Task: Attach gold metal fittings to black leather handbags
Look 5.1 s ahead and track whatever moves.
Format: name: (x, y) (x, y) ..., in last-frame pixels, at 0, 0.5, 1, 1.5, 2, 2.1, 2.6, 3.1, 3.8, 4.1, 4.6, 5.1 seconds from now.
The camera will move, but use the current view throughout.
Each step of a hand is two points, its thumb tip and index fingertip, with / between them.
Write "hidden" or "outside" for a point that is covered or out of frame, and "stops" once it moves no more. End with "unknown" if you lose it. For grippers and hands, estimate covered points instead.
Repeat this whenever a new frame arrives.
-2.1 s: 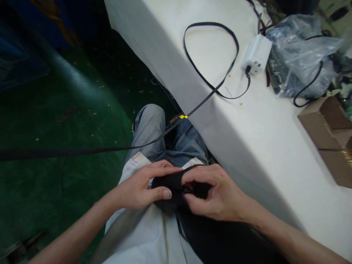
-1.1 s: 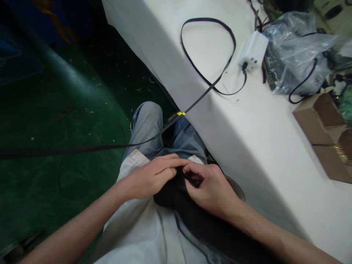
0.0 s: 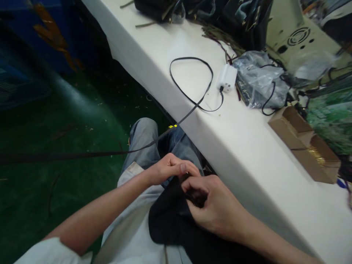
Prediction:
black leather handbag: (190, 231) (182, 232) (183, 219) (204, 228) (226, 238) (216, 233) (207, 231) (202, 224) (198, 219) (196, 219) (201, 220) (201, 218)
left hand: (191, 167)/(180, 186) (184, 180)/(175, 188) (179, 197)/(181, 194) unknown
right hand: (186, 203)/(187, 207) (187, 211)/(182, 214) (179, 197)/(177, 194) unknown

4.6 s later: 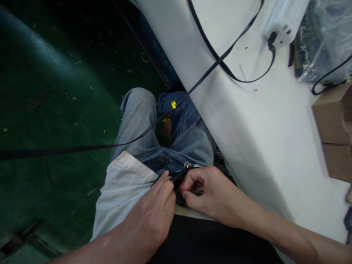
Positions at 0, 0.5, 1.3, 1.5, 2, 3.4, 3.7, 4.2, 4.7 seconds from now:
black leather handbag: (209, 235) (208, 232) (208, 233) (210, 231) (208, 232) (202, 235) (201, 241) (203, 233) (201, 242)
left hand: (167, 199)/(179, 204) (169, 195)/(177, 203) (163, 196)/(179, 179) (163, 195)/(181, 178) (163, 198)/(182, 188) (165, 196)/(178, 198) (168, 189)/(178, 195) (166, 183)/(173, 193) (166, 187)/(170, 191)
right hand: (187, 197)/(185, 199) (186, 194)/(183, 199) (186, 193)/(181, 202) (185, 190)/(180, 195) (185, 192)/(179, 193) (186, 199)/(179, 205) (182, 202)/(180, 200) (182, 189)/(184, 192) (178, 192)/(177, 194)

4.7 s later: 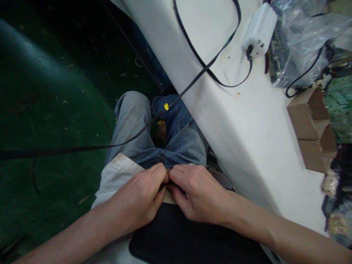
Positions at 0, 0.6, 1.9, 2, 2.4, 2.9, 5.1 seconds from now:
black leather handbag: (195, 233) (195, 235) (178, 220) (179, 219) (178, 222) (176, 220) hidden
left hand: (161, 186)/(166, 189) (171, 199)/(174, 175) (166, 187)/(171, 186) (164, 187)/(171, 186) (166, 190)/(169, 188) (167, 186)/(174, 186) unknown
right hand: (173, 189)/(172, 191) (170, 192)/(168, 192) (177, 191)/(170, 191) (176, 188)/(169, 189) (175, 191)/(167, 195) (178, 191)/(175, 198) (313, 111)/(314, 112)

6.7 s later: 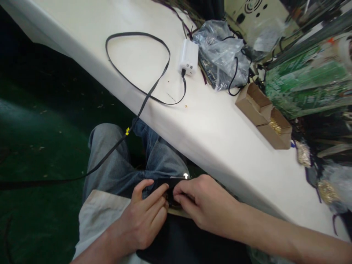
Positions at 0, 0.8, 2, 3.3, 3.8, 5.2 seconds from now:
black leather handbag: (187, 233) (187, 228) (187, 231) (187, 232) (180, 233) (175, 244)
left hand: (164, 210)/(166, 213) (164, 201)/(164, 208) (163, 200)/(164, 206) (159, 192)/(161, 203) (158, 196)/(164, 196) (149, 190)/(155, 181)
right hand: (178, 199)/(179, 206) (171, 192)/(172, 197) (171, 193)/(169, 196) (175, 196)/(171, 201) (174, 205)/(169, 204) (160, 208)/(162, 218)

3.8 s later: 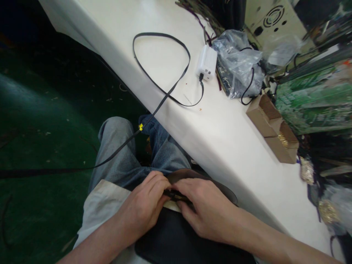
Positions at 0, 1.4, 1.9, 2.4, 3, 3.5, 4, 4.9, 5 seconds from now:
black leather handbag: (187, 231) (184, 240) (186, 237) (194, 235) (189, 236) (196, 216) (211, 203) (200, 181) (198, 183)
left hand: (166, 193)/(173, 194) (160, 186)/(167, 178) (172, 182)/(173, 175) (172, 189)/(180, 186) (156, 189)/(169, 187) (190, 181)/(197, 163) (182, 183)/(197, 150) (161, 167)/(160, 159) (162, 164)/(165, 157)
right hand: (181, 204)/(176, 202) (169, 205)/(170, 215) (184, 210)/(177, 197) (230, 222)/(223, 221) (222, 207)/(209, 203) (199, 173)/(193, 171) (203, 168)/(198, 172) (168, 199)/(171, 187) (167, 190)/(170, 176)

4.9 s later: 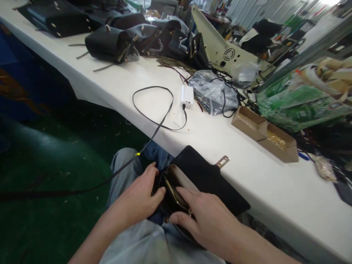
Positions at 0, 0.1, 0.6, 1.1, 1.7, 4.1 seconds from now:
black leather handbag: (198, 192) (198, 195) (198, 205) (199, 208) (209, 214) (210, 220)
left hand: (163, 184)/(162, 177) (163, 181)/(167, 176) (162, 198)/(166, 186) (164, 201)/(169, 194) (167, 211)/(169, 195) (168, 224)/(178, 212)
right hand: (172, 213)/(174, 202) (171, 205)/(173, 192) (172, 203)/(169, 203) (172, 210)/(170, 212) (173, 230)/(175, 219) (237, 166)/(236, 169)

